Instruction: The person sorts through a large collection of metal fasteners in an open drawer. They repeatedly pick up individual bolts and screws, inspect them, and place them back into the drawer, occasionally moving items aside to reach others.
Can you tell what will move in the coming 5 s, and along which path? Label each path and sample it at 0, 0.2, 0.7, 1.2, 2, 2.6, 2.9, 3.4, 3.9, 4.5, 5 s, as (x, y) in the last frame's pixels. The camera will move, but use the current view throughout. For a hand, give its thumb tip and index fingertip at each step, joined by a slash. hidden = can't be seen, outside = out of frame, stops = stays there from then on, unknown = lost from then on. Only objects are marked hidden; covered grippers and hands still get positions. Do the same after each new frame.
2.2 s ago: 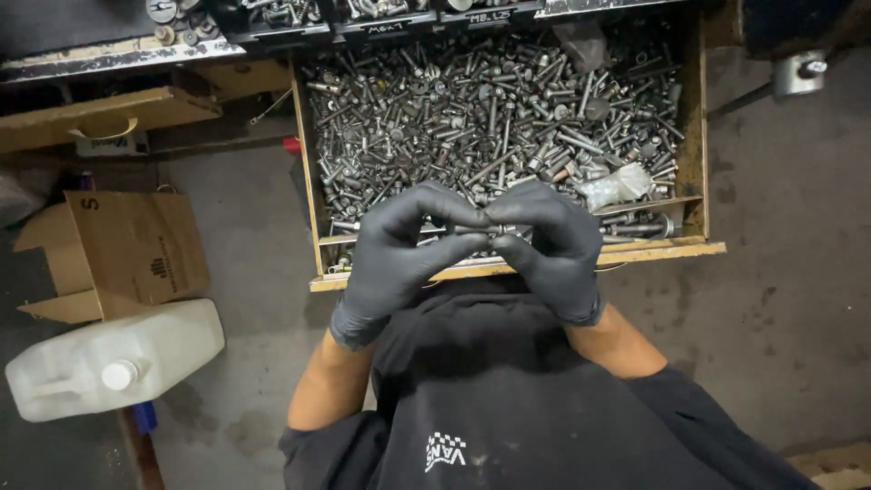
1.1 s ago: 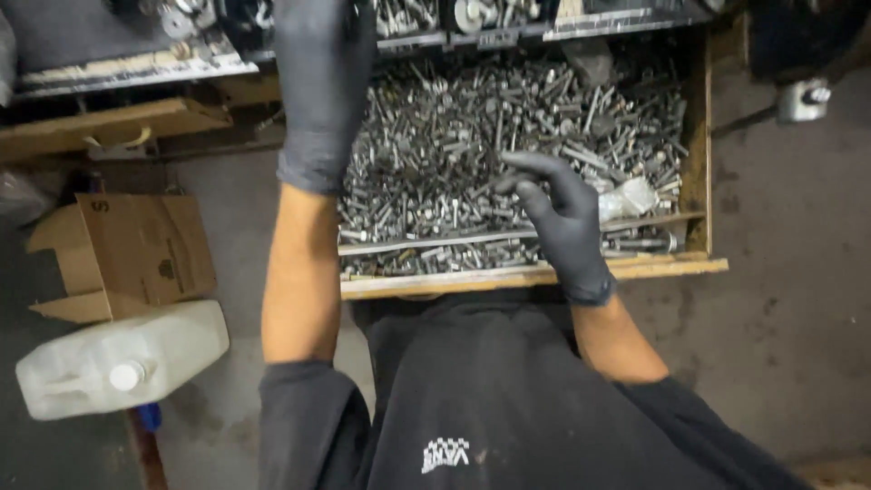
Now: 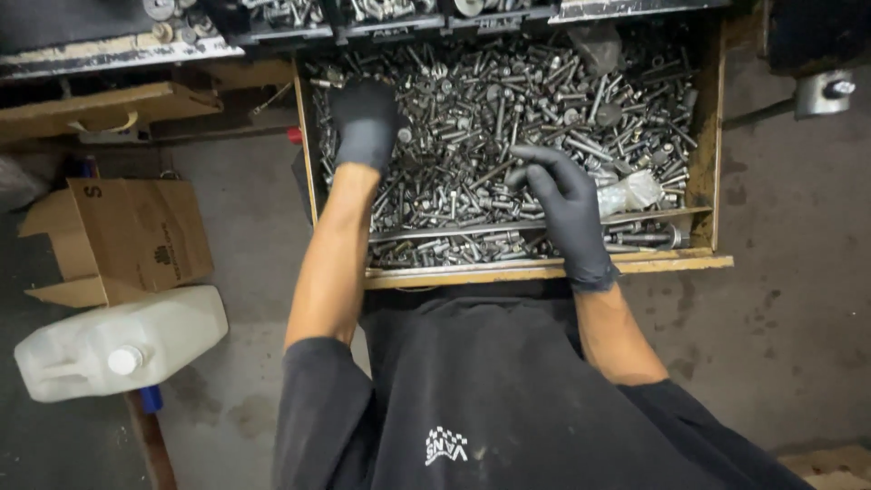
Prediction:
long dark steel bolt: hidden hidden hidden (471, 213) (488, 239) hidden hidden hidden hidden hidden hidden
short bolt with washer: hidden hidden hidden hidden hidden hidden hidden (477, 193) (498, 250) hidden hidden
left hand: (387, 115)/(384, 109) (392, 112)/(392, 114) (402, 118)/(394, 110) (470, 218)/(465, 184) (478, 252)/(478, 225) (422, 148)/(414, 144) (440, 104)/(420, 104) (472, 197)/(471, 174) (495, 264)/(493, 237) outside (434, 159)/(430, 145)
right hand: (531, 167)/(513, 151) (530, 171)/(514, 155) (534, 179)/(516, 165) (478, 239)/(488, 212) (499, 253)/(501, 228) (496, 239)/(493, 227) (507, 227)/(501, 220) (494, 222)/(503, 186) (500, 258)/(509, 227) (527, 199)/(532, 164) (577, 173)/(584, 140)

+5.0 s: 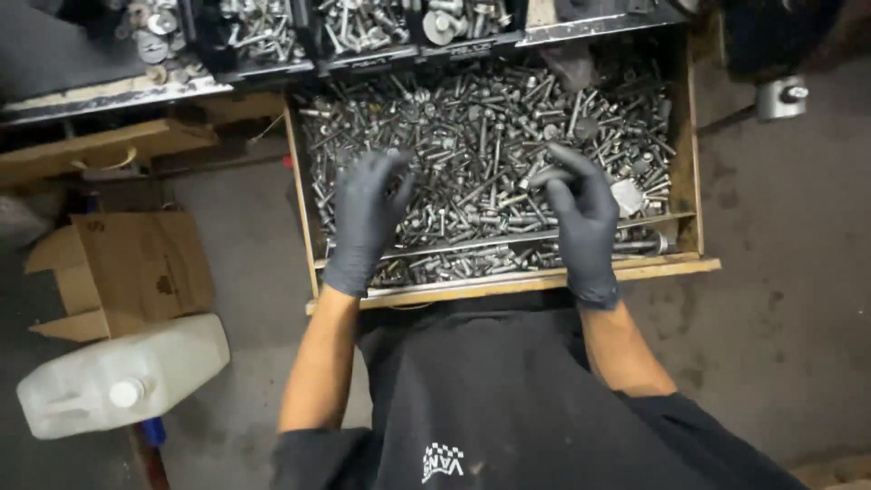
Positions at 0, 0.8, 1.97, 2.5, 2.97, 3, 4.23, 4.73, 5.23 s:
left hand: (413, 172)/(408, 158) (433, 164)/(407, 151) (480, 242)/(457, 175) (482, 240)/(482, 237) unknown
right hand: (549, 177)/(553, 145) (526, 193)/(526, 166) (478, 252)/(486, 214) (525, 249)/(518, 206) (566, 197)/(553, 166) (568, 195)/(556, 163) (563, 203)/(556, 187) (519, 199)/(519, 185) (551, 188)/(540, 163)

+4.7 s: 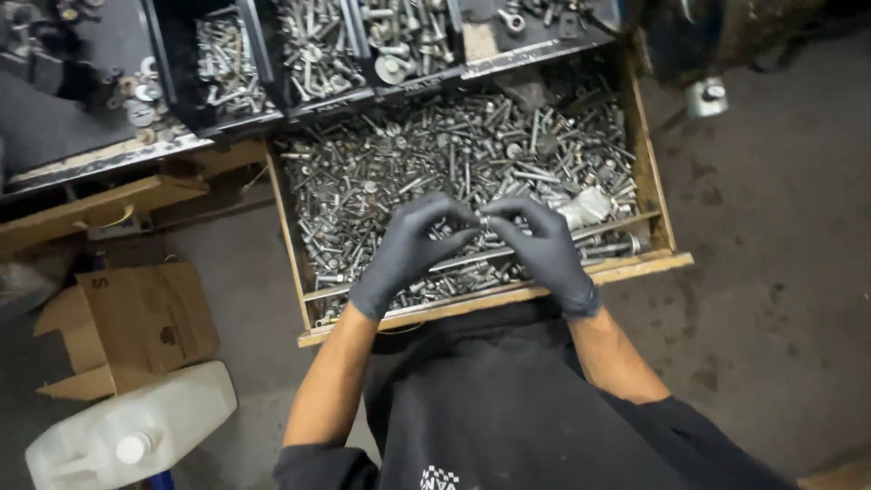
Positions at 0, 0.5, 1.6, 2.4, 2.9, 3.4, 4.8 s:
long brass-tinted bolt: hidden hidden hidden (499, 218) (482, 228) hidden hidden
left hand: (483, 233)/(475, 224) (375, 1)/outside (488, 171)/(486, 164) (496, 224)/(489, 202) (481, 233)/(479, 213) outside (467, 301)/(473, 281)
right hand: (486, 217)/(484, 204) (512, 203)/(501, 182) (564, 192)/(552, 177) (499, 231)/(508, 205) (488, 234)/(489, 215) (537, 197)/(524, 177) (548, 281)/(536, 269)

